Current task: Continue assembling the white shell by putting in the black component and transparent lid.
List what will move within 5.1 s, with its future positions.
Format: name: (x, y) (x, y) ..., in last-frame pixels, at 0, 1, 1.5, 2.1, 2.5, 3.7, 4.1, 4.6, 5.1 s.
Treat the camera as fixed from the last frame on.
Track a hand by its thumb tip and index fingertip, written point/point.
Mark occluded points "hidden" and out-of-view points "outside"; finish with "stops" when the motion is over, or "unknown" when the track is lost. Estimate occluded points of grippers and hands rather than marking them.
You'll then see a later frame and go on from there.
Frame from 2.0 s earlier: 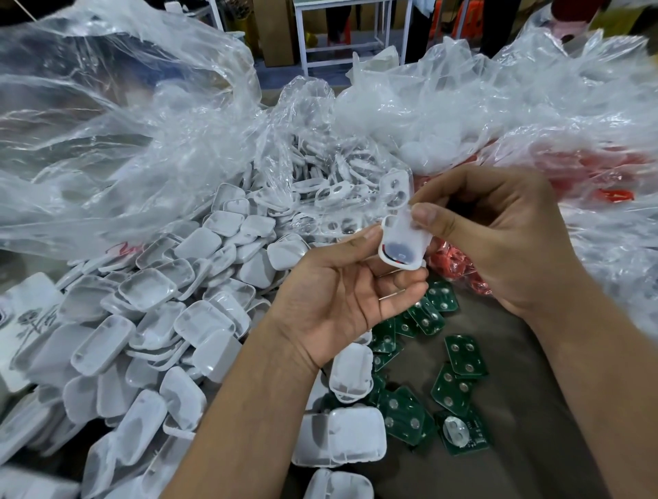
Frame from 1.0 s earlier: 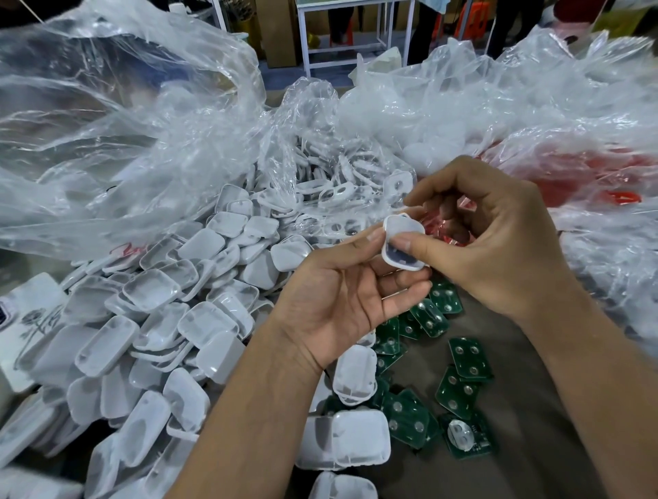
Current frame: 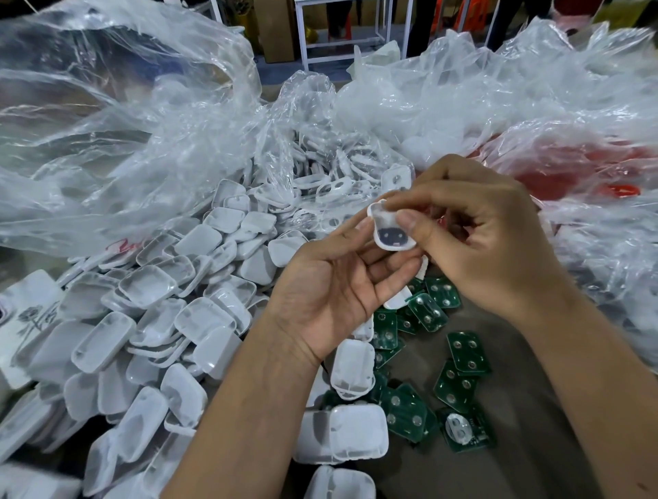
white front shell with loop: (392, 226) (347, 202) (339, 202) (404, 258) (400, 273) stops
translucent lid insert: (392, 227) (348, 203) (342, 203) (404, 255) (400, 272) hidden (400, 268) stops
green circuit board: (427, 313) (428, 312) (403, 262) (444, 190) (436, 198) (375, 243) (371, 232) stops
left hand: (381, 225)/(401, 210) (342, 209)/(352, 183) (334, 209)/(343, 182) (408, 272)/(393, 244) (404, 284)/(400, 247) (378, 243)/(368, 253) (371, 235)/(364, 238) stops
right hand: (400, 214)/(390, 205) (407, 305)/(413, 296) (405, 247)/(401, 242) (459, 183)/(461, 184) (450, 190)/(454, 190) (395, 239)/(392, 237) (396, 237)/(396, 253) (389, 221)/(388, 240) (383, 224)/(392, 243)

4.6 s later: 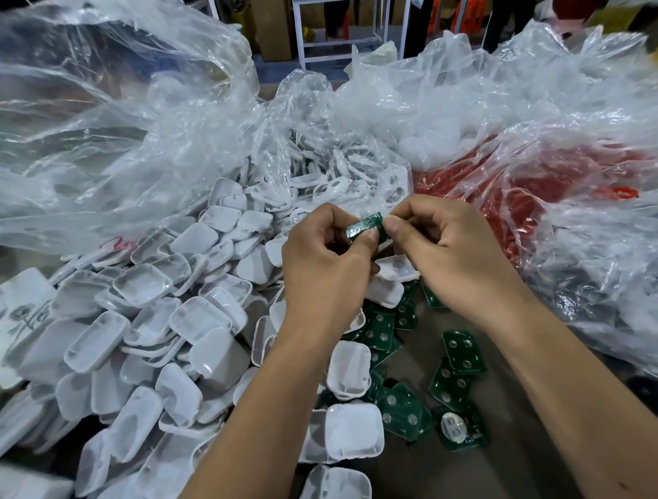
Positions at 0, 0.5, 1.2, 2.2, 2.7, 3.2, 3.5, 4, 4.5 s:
white front shell with loop: (397, 269) (397, 269) (397, 269) (397, 269) (397, 269) (399, 268) (400, 266) (400, 263) (398, 239)
translucent lid insert: (397, 268) (397, 268) (397, 268) (397, 268) (397, 268) (398, 267) (399, 265) (399, 262) (399, 240)
green circuit board: (366, 228) (365, 233) (364, 236) (376, 232) (419, 206) (415, 225) (416, 224) (431, 211) (432, 186)
left hand: (369, 231)/(360, 238) (368, 235)/(360, 239) (375, 235)/(361, 242) (359, 236)/(384, 234) (378, 232)/(368, 235) (421, 274)/(383, 240) (414, 272)/(381, 242) (411, 277)/(383, 247) (399, 269)/(381, 237)
right hand: (386, 221)/(384, 240) (380, 224)/(389, 243) (381, 227)/(394, 244) (386, 259)/(381, 208) (429, 202)/(427, 207) (412, 245)/(404, 209) (408, 236)/(402, 209) (411, 226)/(410, 203) (424, 210)/(427, 169)

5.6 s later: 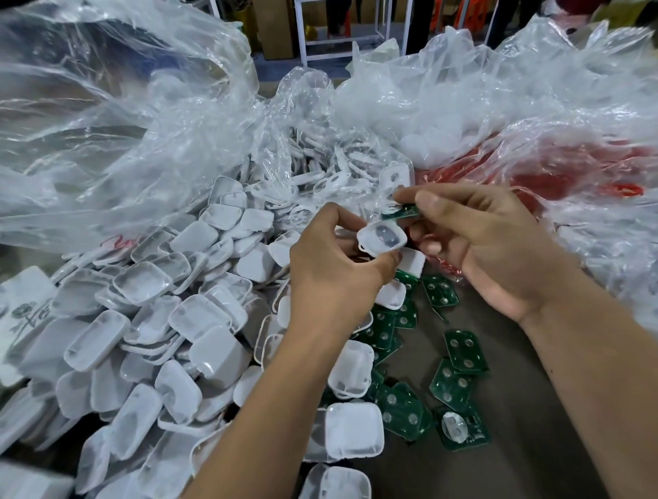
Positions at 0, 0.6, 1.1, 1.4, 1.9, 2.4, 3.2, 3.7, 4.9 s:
white front shell with loop: (381, 238) (389, 245) (388, 240) (388, 239) (386, 235) (384, 231) (386, 227) (388, 228) (377, 224)
green circuit board: (402, 212) (396, 235) (392, 234) (392, 234) (390, 232) (387, 230) (387, 228) (390, 228) (378, 223)
left hand: (397, 255)/(366, 237) (407, 258)/(378, 238) (402, 255)/(377, 235) (404, 254)/(377, 232) (412, 248)/(377, 232) (408, 246)/(375, 228) (385, 228)/(377, 226) (381, 228)/(379, 226) (367, 233)/(380, 237)
right hand: (420, 206)/(401, 204) (401, 215)/(404, 210) (399, 213)/(403, 208) (397, 216)/(401, 212) (396, 215)/(397, 213) (397, 212)/(399, 206) (394, 217)/(401, 220) (401, 220)/(396, 219) (381, 233)/(386, 217)

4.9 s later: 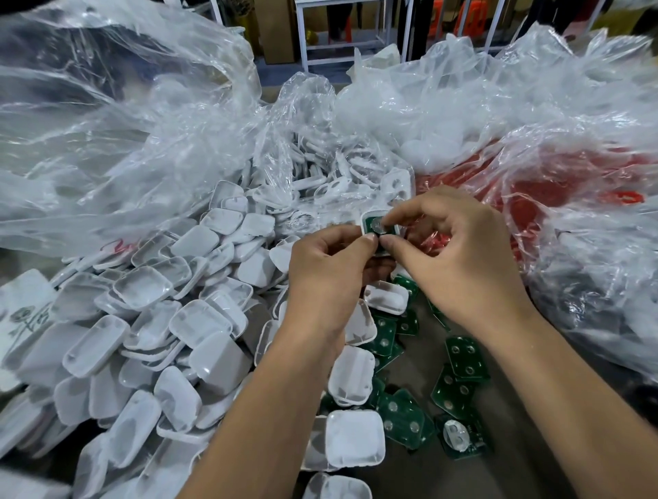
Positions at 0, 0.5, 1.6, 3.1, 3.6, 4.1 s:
white front shell with loop: (378, 230) (383, 241) (381, 241) (387, 241) (392, 244) (409, 233)
green circuit board: (379, 228) (384, 241) (381, 242) (387, 243) (392, 246) (408, 235)
left hand: (368, 239)/(381, 243) (370, 237)/(387, 240) (362, 232)/(381, 226) (379, 247)/(389, 231) (387, 243)/(395, 238) (393, 219)/(425, 232)
right hand: (382, 238)/(388, 223) (383, 243)/(387, 226) (383, 240)/(389, 233) (385, 231)/(406, 213) (391, 238)/(411, 208) (421, 225)/(408, 195)

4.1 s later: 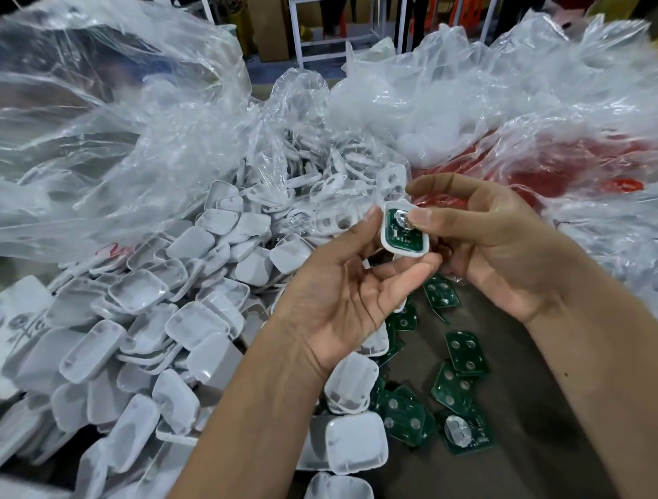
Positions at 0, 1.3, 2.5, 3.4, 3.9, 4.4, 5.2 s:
white front shell with loop: (405, 228) (400, 235) (377, 202) (393, 218) (391, 217) (318, 183) (353, 193)
green circuit board: (404, 230) (400, 237) (377, 203) (398, 218) (396, 218) (320, 180) (355, 192)
white back cover: (398, 305) (398, 305) (398, 305) (398, 305) (398, 305) (382, 288) (430, 193)
left hand: (388, 214)/(422, 226) (389, 220)/(412, 233) (360, 202)/(396, 199) (410, 252)/(393, 201) (407, 248)/(394, 200) (326, 198)/(317, 170) (358, 212)/(344, 172)
right hand: (417, 220)/(404, 189) (393, 238)/(397, 221) (427, 173)/(423, 177) (400, 212)/(403, 208) (400, 210)/(403, 206) (366, 310)/(380, 283) (444, 188)/(408, 168)

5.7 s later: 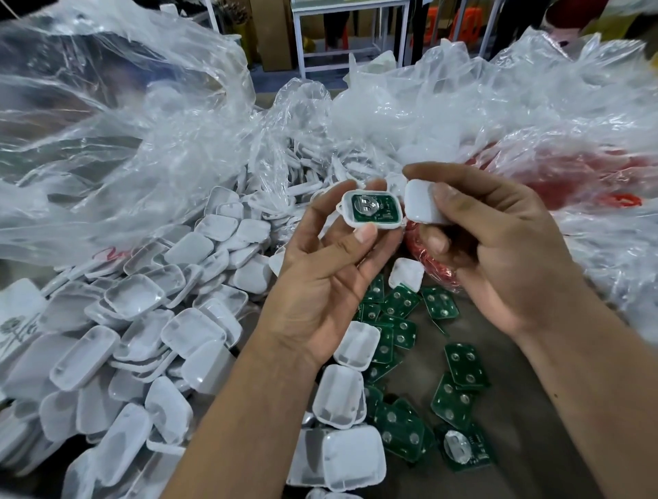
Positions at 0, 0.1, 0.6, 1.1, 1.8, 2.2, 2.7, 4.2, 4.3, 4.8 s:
white front shell with loop: (372, 210) (373, 212) (377, 218) (331, 201) (332, 202) (339, 204) (344, 206) (385, 231) stops
green circuit board: (374, 209) (377, 211) (379, 217) (333, 200) (333, 200) (341, 203) (346, 205) (379, 230) stops
white back cover: (428, 203) (424, 204) (429, 209) (407, 210) (399, 224) (438, 264) (428, 279) (399, 225) stops
left hand: (378, 237)/(364, 187) (382, 241)/(368, 190) (388, 249)/(370, 197) (346, 225)/(322, 184) (348, 228)/(322, 184) (355, 228)/(332, 182) (352, 229)/(333, 186) (402, 260)/(386, 216) stops
right hand: (434, 193)/(408, 179) (430, 196)/(406, 178) (424, 237)/(405, 189) (391, 232)/(399, 212) (397, 231)/(393, 240) (426, 244)/(427, 278) (412, 250)/(433, 285) (390, 249)/(390, 199) (396, 253)/(392, 205) (406, 256)/(394, 213)

